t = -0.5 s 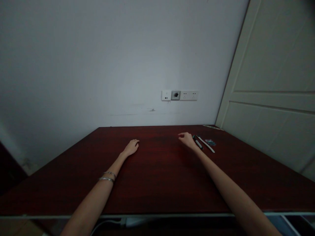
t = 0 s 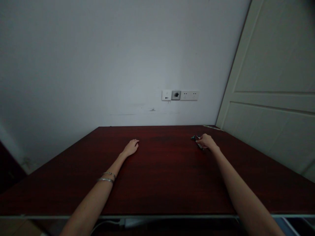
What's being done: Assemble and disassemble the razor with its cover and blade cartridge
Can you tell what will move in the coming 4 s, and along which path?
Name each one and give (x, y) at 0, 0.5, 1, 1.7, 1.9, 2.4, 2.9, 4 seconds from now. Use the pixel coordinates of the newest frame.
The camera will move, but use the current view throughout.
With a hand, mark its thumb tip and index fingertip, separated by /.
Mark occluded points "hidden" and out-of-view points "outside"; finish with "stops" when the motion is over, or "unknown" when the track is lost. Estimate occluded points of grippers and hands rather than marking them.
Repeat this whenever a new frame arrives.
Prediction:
gray and black razor handle: (199, 144) (193, 139) (170, 134) (163, 136) (155, 141) (151, 150) stops
white toothbrush: (206, 145) (206, 145) (206, 145) (206, 145) (206, 145) (204, 144) (205, 144) (196, 138)
dark razor blade cartridge: (193, 137) (187, 132) (167, 124) (159, 125) (154, 130) (152, 140) stops
left hand: (137, 144)/(139, 141) (138, 143)/(138, 141) (154, 136)/(155, 138) (162, 133)/(162, 135) (156, 137)/(154, 141) (153, 148)/(149, 150) (152, 148)/(148, 150) (160, 136)/(158, 140)
right hand: (197, 143)/(198, 142) (193, 140)/(193, 140) (170, 136)/(170, 135) (167, 137)/(165, 135) (177, 130)/(176, 130) (199, 141)/(201, 140) (202, 143)/(204, 142) (196, 139)/(196, 140)

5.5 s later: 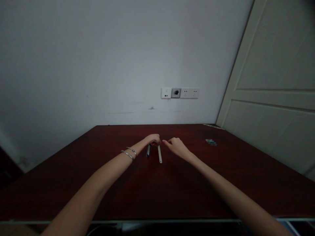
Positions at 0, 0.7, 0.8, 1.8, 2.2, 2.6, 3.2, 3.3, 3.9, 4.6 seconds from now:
teal cartridge in clear cover: (211, 142) (211, 142) (211, 142) (210, 141) (210, 141) (187, 139) (166, 147) stops
left hand: (159, 146)/(158, 146) (162, 147)/(159, 149) (161, 147)/(158, 149) (139, 135)/(138, 139) (146, 138)/(145, 142) (158, 149)/(155, 149) (162, 155)/(159, 154) (162, 155)/(159, 154) (144, 136)/(142, 138) (133, 141)/(133, 139)
right hand: (163, 140)/(168, 148) (172, 140)/(177, 148) (175, 139)/(178, 146) (211, 144)/(213, 133) (210, 143)/(212, 134) (189, 141)/(189, 130) (169, 151)/(167, 137) (168, 151)/(166, 138) (174, 143)/(172, 140) (187, 141)/(186, 139)

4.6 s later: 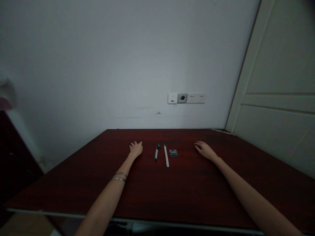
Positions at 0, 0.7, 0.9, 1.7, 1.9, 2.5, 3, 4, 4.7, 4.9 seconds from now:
gray and black razor handle: (157, 153) (157, 153) (157, 153) (157, 153) (157, 153) (158, 155) (158, 154) (164, 144) (166, 149) (166, 151)
dark razor blade cartridge: (159, 146) (159, 146) (159, 146) (159, 146) (159, 146) (159, 145) (160, 145) (166, 134) (164, 136) (162, 137)
left hand: (142, 145)/(141, 142) (141, 145)/(142, 142) (141, 146)/(141, 142) (141, 146)/(140, 144) (148, 145)/(146, 147) (159, 153)/(155, 149) (158, 153)/(155, 150) (163, 144)/(163, 147) (154, 131)/(161, 137) (154, 132)/(163, 135)
right hand: (195, 146)/(194, 144) (195, 147)/(192, 145) (196, 147)/(192, 145) (196, 147)/(192, 145) (196, 147)/(192, 145) (196, 147)/(193, 145) (196, 147)/(193, 145) (164, 141)/(162, 142) (162, 142)/(163, 145) (161, 143)/(163, 146)

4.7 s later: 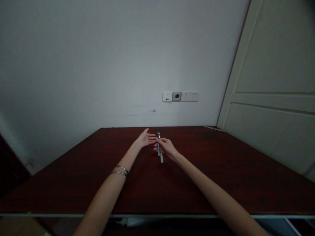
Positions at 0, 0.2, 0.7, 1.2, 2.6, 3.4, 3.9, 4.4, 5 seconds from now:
gray and black razor handle: (159, 144) (159, 146) (159, 150) (159, 152) (162, 149) (164, 147) (165, 138) (163, 138) (155, 137)
dark razor blade cartridge: (158, 133) (156, 134) (154, 139) (156, 141) (154, 144) (152, 151) stops
left hand: (149, 129)/(156, 134) (149, 130)/(158, 133) (148, 133)/(159, 135) (149, 135)/(162, 137) (149, 135)/(160, 138) (146, 134)/(151, 138) (154, 134)/(155, 136) (164, 145)/(165, 142) (157, 140)/(157, 139)
right hand: (157, 139)/(157, 142) (156, 140)/(157, 143) (155, 142)/(157, 147) (158, 143)/(157, 150) (161, 140)/(161, 149) (164, 139)/(160, 145) (164, 135)/(162, 135) (162, 137)/(162, 135) (161, 146)/(160, 144)

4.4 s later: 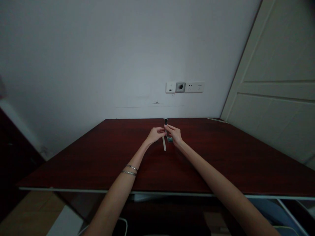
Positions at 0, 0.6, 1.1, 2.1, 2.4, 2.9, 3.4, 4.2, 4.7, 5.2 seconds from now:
gray and black razor handle: (166, 128) (158, 127) (159, 128) (159, 130) stops
white toothbrush: (164, 142) (164, 142) (164, 140) (175, 116) stops
left hand: (167, 134)/(167, 131) (160, 129)/(160, 129) (160, 131)/(160, 131) (161, 133)/(161, 133) stops
right hand: (165, 126)/(165, 125) (164, 135)/(163, 134) (163, 141)/(163, 137) (181, 123)/(174, 119) (179, 124)/(172, 119) stops

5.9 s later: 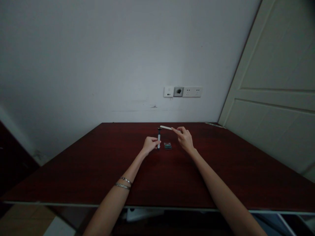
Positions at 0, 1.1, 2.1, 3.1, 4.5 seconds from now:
white toothbrush: (172, 129) (171, 128) (168, 136) (161, 139) (164, 135)
right hand: (180, 134)/(172, 128) (173, 130)/(171, 127) (167, 137)/(165, 138) (161, 141)/(160, 143) (164, 138)/(164, 130)

